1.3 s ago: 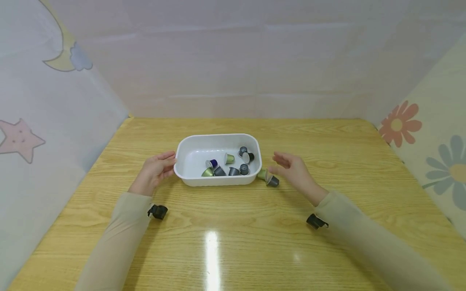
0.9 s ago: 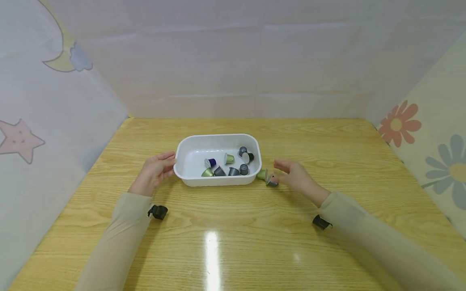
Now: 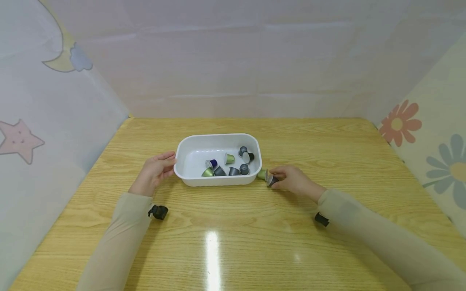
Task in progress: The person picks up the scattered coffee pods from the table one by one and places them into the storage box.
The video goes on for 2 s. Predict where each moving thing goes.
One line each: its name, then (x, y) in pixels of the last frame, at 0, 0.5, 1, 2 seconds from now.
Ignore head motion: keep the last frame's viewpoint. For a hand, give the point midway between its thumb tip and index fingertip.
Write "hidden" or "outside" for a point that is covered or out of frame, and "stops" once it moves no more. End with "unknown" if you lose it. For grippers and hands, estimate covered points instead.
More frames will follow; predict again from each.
gray coffee pod: (272, 181) (272, 172) (266, 160) (243, 146)
right hand: (275, 179) (276, 171) (269, 159) (248, 144)

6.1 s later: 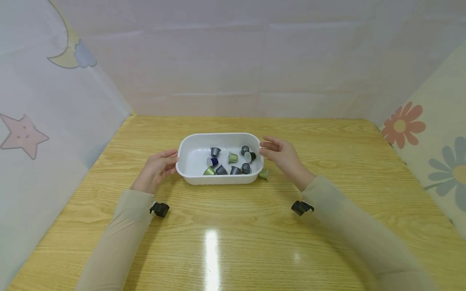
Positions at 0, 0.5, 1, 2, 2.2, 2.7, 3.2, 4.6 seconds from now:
green coffee pod: (264, 173) (264, 173) (264, 173) (264, 173) (264, 173) (266, 173) (273, 171) (253, 157)
right hand: (266, 144) (274, 153) (276, 159) (271, 169) (270, 170) (272, 171) (278, 171) (259, 156)

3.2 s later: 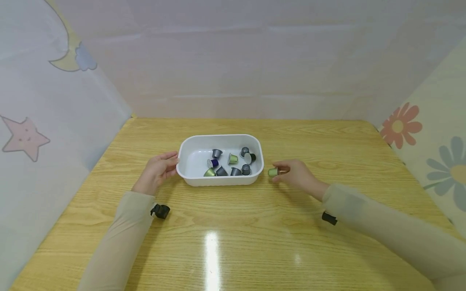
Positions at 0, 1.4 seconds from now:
green coffee pod: (273, 172) (253, 158)
right hand: (278, 172) (258, 157)

